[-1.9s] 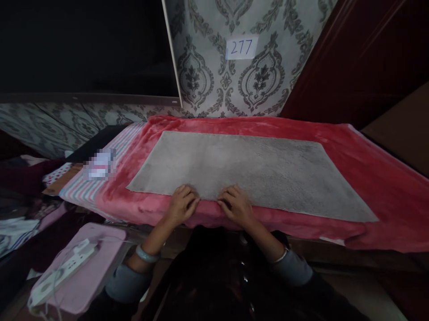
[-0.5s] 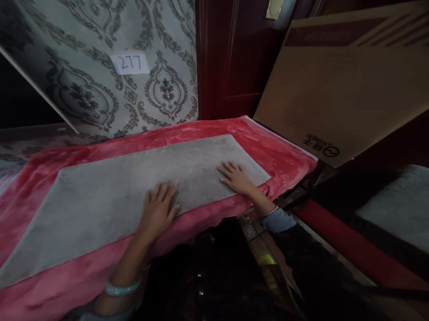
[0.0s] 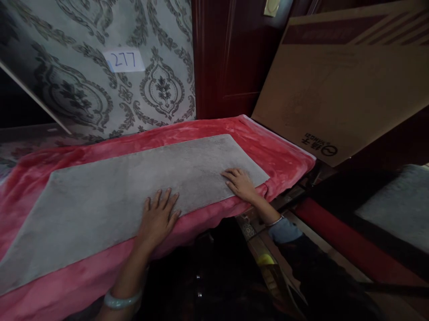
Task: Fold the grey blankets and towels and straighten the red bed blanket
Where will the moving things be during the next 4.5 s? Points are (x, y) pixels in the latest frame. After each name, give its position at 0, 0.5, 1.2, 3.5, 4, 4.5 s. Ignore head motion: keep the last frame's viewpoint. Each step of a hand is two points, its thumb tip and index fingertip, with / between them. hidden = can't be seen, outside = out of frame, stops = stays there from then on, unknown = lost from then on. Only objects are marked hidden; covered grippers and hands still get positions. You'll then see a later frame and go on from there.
grey plush towel: (147, 185) (146, 186) (171, 186) (127, 163) (154, 188) (165, 190)
left hand: (177, 210)/(178, 195) (177, 211)/(177, 195) (174, 218)/(173, 203) unknown
right hand: (226, 182)/(220, 175) (243, 197)/(231, 198) (222, 192)/(223, 193) (283, 80)/(283, 81) (227, 131)/(227, 132) (208, 151)/(207, 143)

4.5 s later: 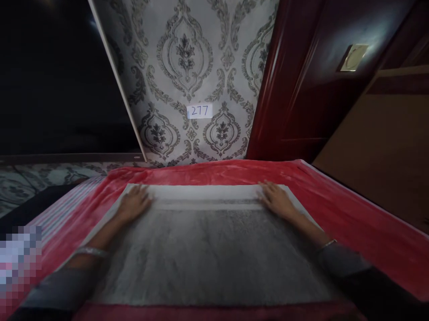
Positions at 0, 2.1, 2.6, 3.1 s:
grey plush towel: (209, 232) (221, 239) (218, 247) (214, 241)
left hand: (148, 197)/(146, 190) (50, 282)/(45, 291) (126, 243)/(129, 233) (189, 219)/(188, 205)

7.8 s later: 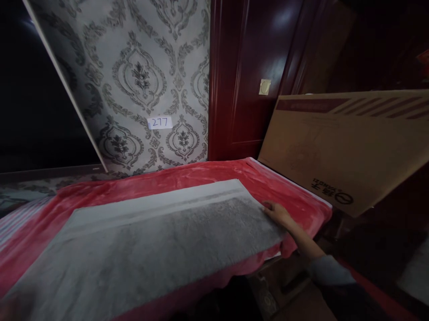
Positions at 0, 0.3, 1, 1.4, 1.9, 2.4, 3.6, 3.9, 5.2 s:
grey plush towel: (171, 236) (169, 239) (167, 242) (169, 240) (168, 240) (169, 238) (167, 242) (167, 241) (184, 242)
right hand: (262, 209)/(260, 204) (245, 192)/(244, 187) (241, 187)/(242, 187) (242, 187)/(243, 187) (241, 187)/(243, 187) (243, 187)/(243, 188) (244, 192)/(246, 188) (248, 191)/(247, 189) (224, 206)/(226, 196)

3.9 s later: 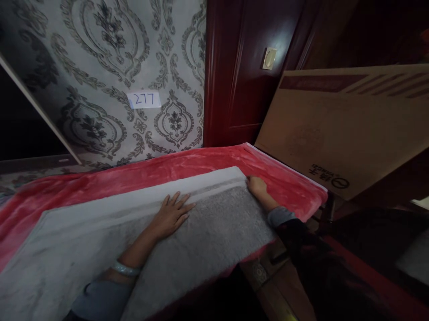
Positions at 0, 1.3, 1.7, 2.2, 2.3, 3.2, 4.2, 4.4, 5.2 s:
grey plush towel: (163, 236) (179, 241) (182, 243) (208, 233) (216, 226) (208, 228) (209, 229) (207, 228) (207, 231)
left hand: (187, 215)/(195, 206) (14, 277)/(9, 282) (17, 281)/(18, 271) (165, 208)/(165, 199) (188, 209)/(185, 202) (124, 245)/(123, 236) (133, 252)/(123, 231) (130, 252)/(124, 231) (128, 253)/(127, 233)
right hand: (247, 179)/(246, 177) (223, 196)/(224, 185) (223, 195)/(223, 185) (222, 195)/(223, 184) (222, 195)/(222, 184) (188, 220)/(186, 203) (194, 215)/(186, 199) (195, 217)/(187, 203) (191, 229)/(188, 207)

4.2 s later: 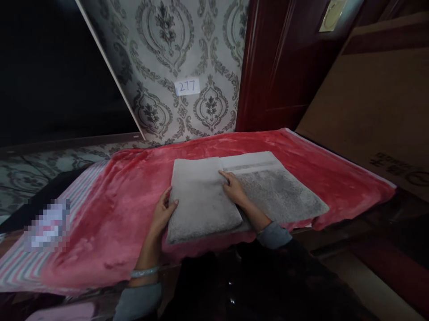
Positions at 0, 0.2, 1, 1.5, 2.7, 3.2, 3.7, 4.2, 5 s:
grey plush towel: (236, 194) (235, 194) (235, 196) (235, 194) (237, 194) (237, 194) (237, 194) (237, 194) (225, 192)
left hand: (180, 199)/(172, 187) (178, 198)/(172, 187) (177, 200)/(174, 189) (177, 200)/(174, 188) (220, 173)/(217, 161) (219, 165)/(215, 157) (196, 188)/(193, 176) (196, 190)/(193, 178) (194, 186)/(193, 175)
right hand: (224, 185)/(217, 172) (224, 187)/(218, 175) (221, 195)/(219, 178) (222, 195)/(220, 181) (207, 221)/(202, 202) (207, 220)/(202, 203) (206, 193)/(205, 177) (206, 195)/(207, 180) (304, 188)/(305, 180)

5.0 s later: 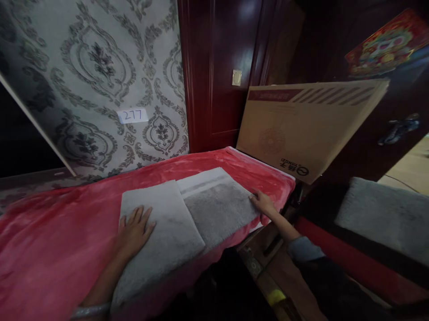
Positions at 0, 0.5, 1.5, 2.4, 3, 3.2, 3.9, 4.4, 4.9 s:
grey plush towel: (188, 218) (189, 219) (173, 228) (171, 221) (170, 224) (170, 224) (170, 224) (168, 229) (168, 229)
left hand: (151, 223)/(149, 210) (151, 223)/(148, 210) (159, 200)/(169, 200) (161, 206)/(162, 203) (160, 209)/(160, 204) (160, 207)/(159, 202) (157, 242)/(155, 218) (183, 256)/(176, 233) (181, 259)/(175, 235)
right hand: (250, 197)/(249, 189) (254, 195)/(252, 194) (177, 247)/(165, 241) (186, 264)/(167, 248) (196, 259)/(176, 249) (194, 258)/(175, 249) (185, 248)/(180, 229) (182, 232)/(176, 218) (172, 221)/(165, 210)

